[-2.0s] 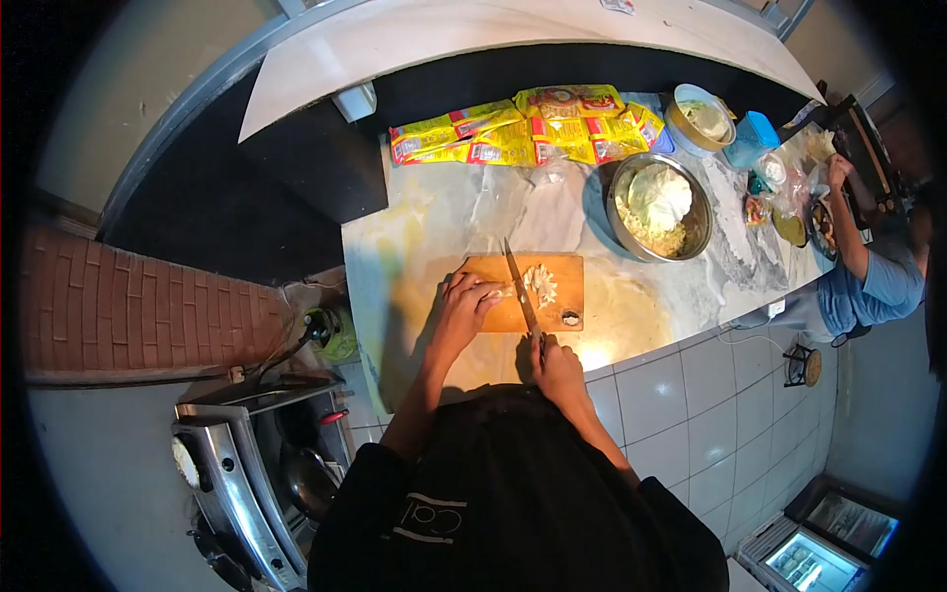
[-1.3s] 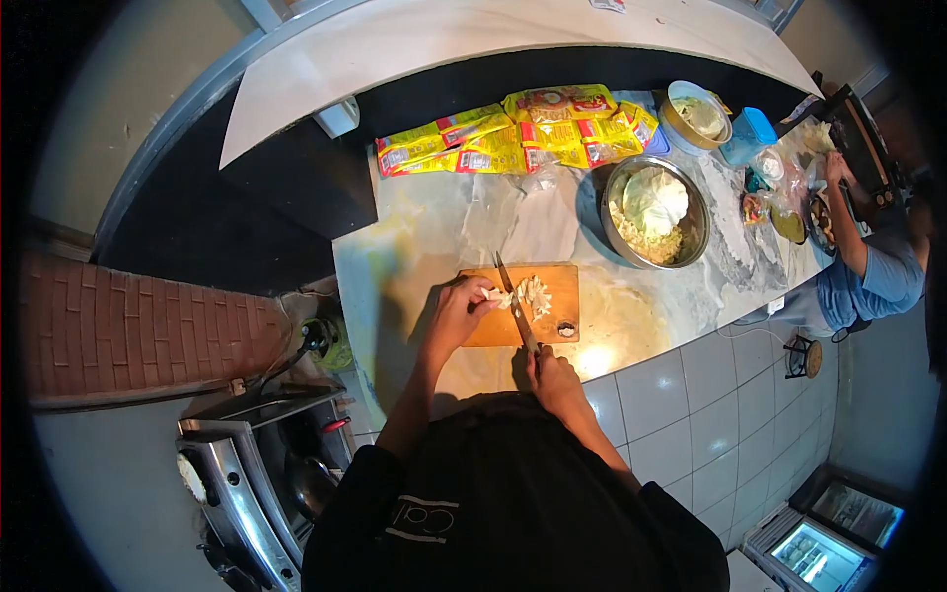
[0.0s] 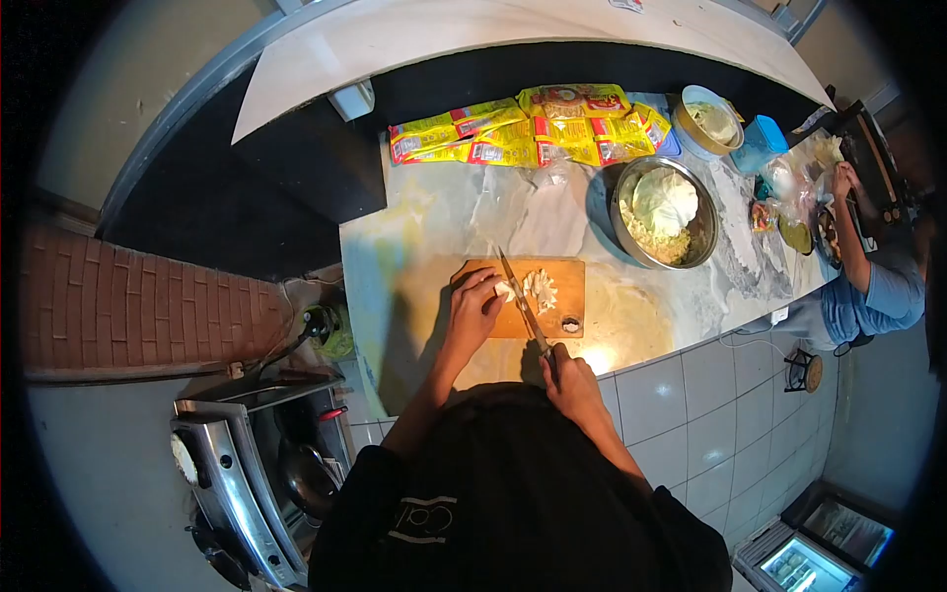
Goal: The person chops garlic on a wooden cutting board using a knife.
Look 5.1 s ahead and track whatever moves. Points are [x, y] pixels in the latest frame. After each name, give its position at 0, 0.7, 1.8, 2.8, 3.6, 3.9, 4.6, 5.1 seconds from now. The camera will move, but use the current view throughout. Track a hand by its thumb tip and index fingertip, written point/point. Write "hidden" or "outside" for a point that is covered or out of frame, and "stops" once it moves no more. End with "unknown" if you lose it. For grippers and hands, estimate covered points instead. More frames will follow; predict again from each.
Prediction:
kitchen knife: [525, 306] [523, 295] [517, 301] [502, 290] [500, 289] [500, 288] [500, 288] [501, 301]
left hand: [501, 291]/[500, 273] [506, 292]/[500, 273] [492, 291]/[485, 268] [496, 299]/[496, 281] [495, 301]/[495, 290] [496, 299]/[494, 291] [498, 299]/[497, 286] [507, 246]/[509, 234]
right hand: [545, 358]/[555, 356] [540, 344]/[552, 349] [532, 349]/[544, 353] [510, 344]/[524, 341] [506, 350]/[518, 343] [509, 356]/[519, 343] [504, 353]/[518, 343] [502, 349]/[518, 345]

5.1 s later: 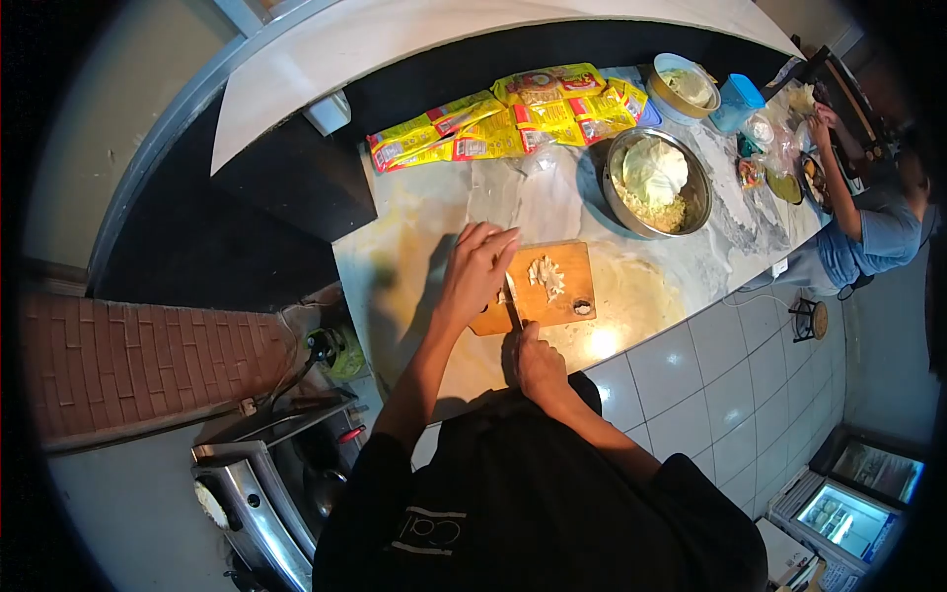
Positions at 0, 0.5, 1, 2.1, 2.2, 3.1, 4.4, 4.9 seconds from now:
kitchen knife: [509, 295] [510, 302] [511, 296] [519, 284] [518, 282] [507, 281] [531, 324] [516, 299]
left hand: [509, 237]/[509, 225] [577, 253]/[598, 205] [591, 232]/[606, 165] [508, 291]/[498, 270] [507, 292]/[499, 272] [511, 288]/[507, 275] [575, 255]/[589, 199] [583, 238]/[595, 177]
right hand: [517, 342]/[532, 336] [514, 343]/[531, 336] [515, 342]/[531, 337] [536, 336]/[548, 329] [539, 335]/[549, 329] [531, 334]/[542, 328] stops

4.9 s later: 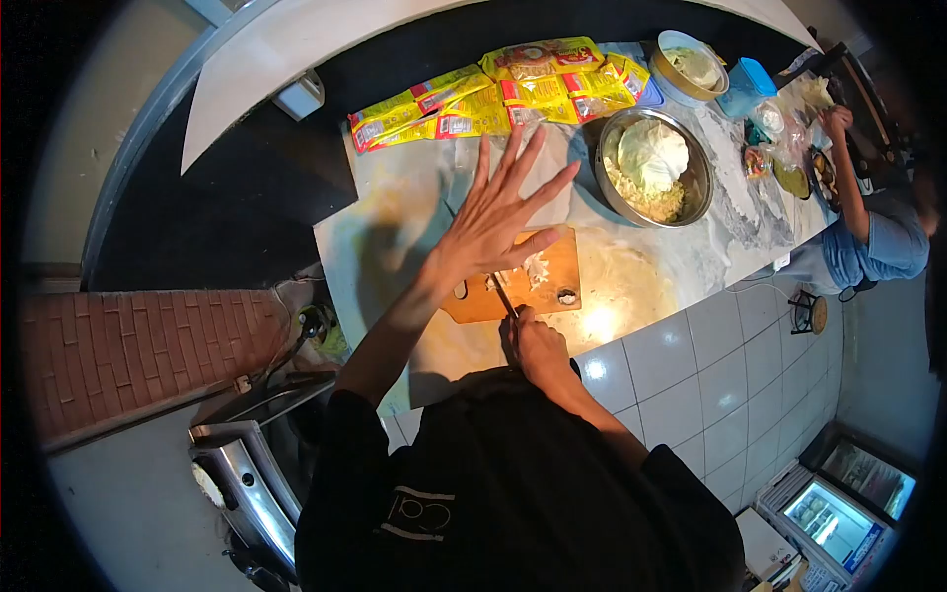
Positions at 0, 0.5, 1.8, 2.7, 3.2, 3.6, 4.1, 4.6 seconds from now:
left hand: [563, 232]/[579, 165] [541, 212]/[548, 163] [495, 285]/[488, 274] [493, 279]/[489, 269] [492, 282]/[486, 275] [496, 282]/[486, 269] [491, 292]/[487, 273] [493, 291]/[489, 274]

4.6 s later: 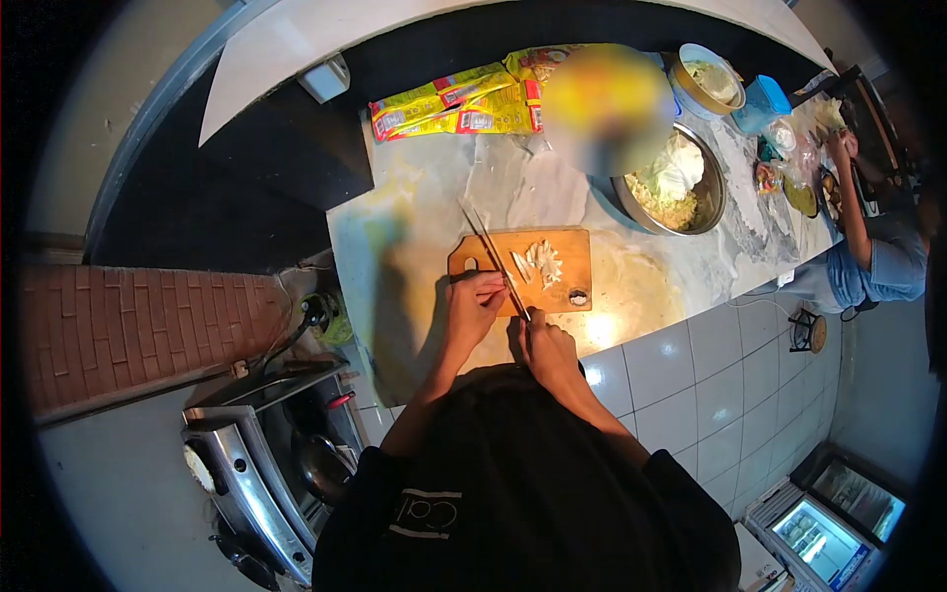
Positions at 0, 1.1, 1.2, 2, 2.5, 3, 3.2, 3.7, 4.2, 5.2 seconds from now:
kitchen knife: [502, 268] [500, 270] [497, 270] [502, 275] [507, 292] [509, 289] [504, 272] [516, 286] [528, 266] [571, 272]
left hand: [505, 288]/[503, 271] [504, 288]/[500, 272] [504, 288]/[499, 273] [489, 234]/[486, 218] [544, 229]/[561, 201] [567, 236]/[585, 189] [567, 197]/[578, 138] [560, 219]/[567, 174] [504, 291]/[496, 265] [524, 280]/[512, 245]
right hand: [522, 320]/[534, 318] [523, 320]/[536, 321] [522, 320]/[535, 322] [522, 328]/[534, 323] [523, 322]/[534, 323] [523, 323]/[534, 319] [525, 325]/[535, 319] [526, 314]/[539, 322] [546, 314]/[549, 313] [582, 322]/[592, 332]

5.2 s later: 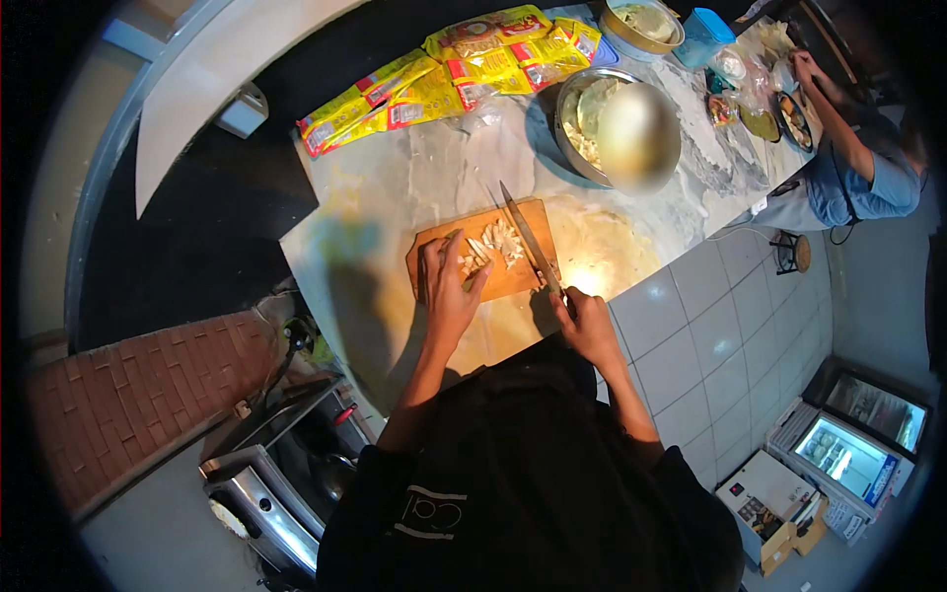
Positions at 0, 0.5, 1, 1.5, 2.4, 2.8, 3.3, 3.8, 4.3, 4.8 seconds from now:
kitchen knife: [531, 246] [533, 244] [540, 247] [529, 243] [546, 248] [520, 256] [521, 227] [515, 224] [528, 235] [541, 237]
pile of sliced garlic: [496, 244] [498, 241] [497, 244] [497, 247] [488, 250] [493, 250] [498, 246] [492, 246] [493, 247] [528, 242]
left hand: [485, 265]/[464, 233] [491, 257]/[474, 225] [507, 249]/[486, 221] [492, 264]/[479, 222] [469, 298]/[446, 234] [485, 265]/[473, 238] [487, 246]/[480, 237] [472, 250]/[469, 231] [471, 245]/[465, 218] [526, 244]/[532, 229]
right hand: [553, 295]/[565, 302] [560, 286]/[567, 288] [576, 284]/[577, 279] [559, 292]/[563, 291] [550, 296]/[558, 309] [544, 306]/[557, 306] [541, 276]/[549, 274] [538, 272]/[543, 268] [550, 283]/[558, 284] [553, 290]/[560, 292]

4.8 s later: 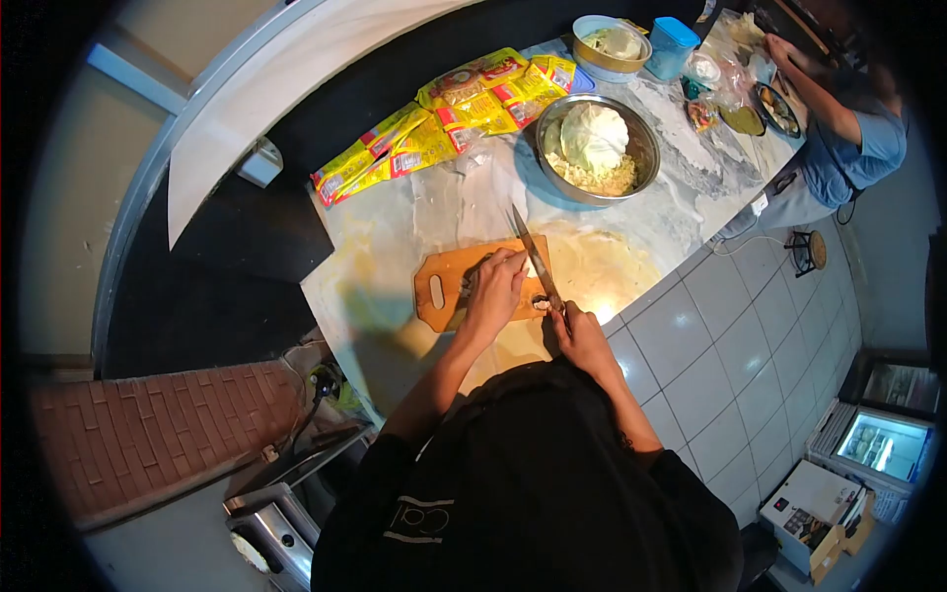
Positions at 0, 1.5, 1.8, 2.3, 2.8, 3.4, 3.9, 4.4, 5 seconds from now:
kitchen knife: [537, 262] [529, 255] [524, 259] [536, 279] [547, 289] [530, 266] [527, 258] [526, 267] [508, 244]
pile of sliced garlic: [524, 266] [504, 259] [503, 259] [502, 259] [502, 259] [503, 260] [502, 259] [502, 258] [494, 254]
right hand: [554, 310]/[562, 313] [548, 302]/[562, 304] [547, 310]/[561, 309] [570, 333]/[580, 332] [570, 340]/[587, 342] [559, 315]/[570, 319] [547, 302]/[567, 309] [551, 311]/[568, 317] [536, 278]/[547, 277]

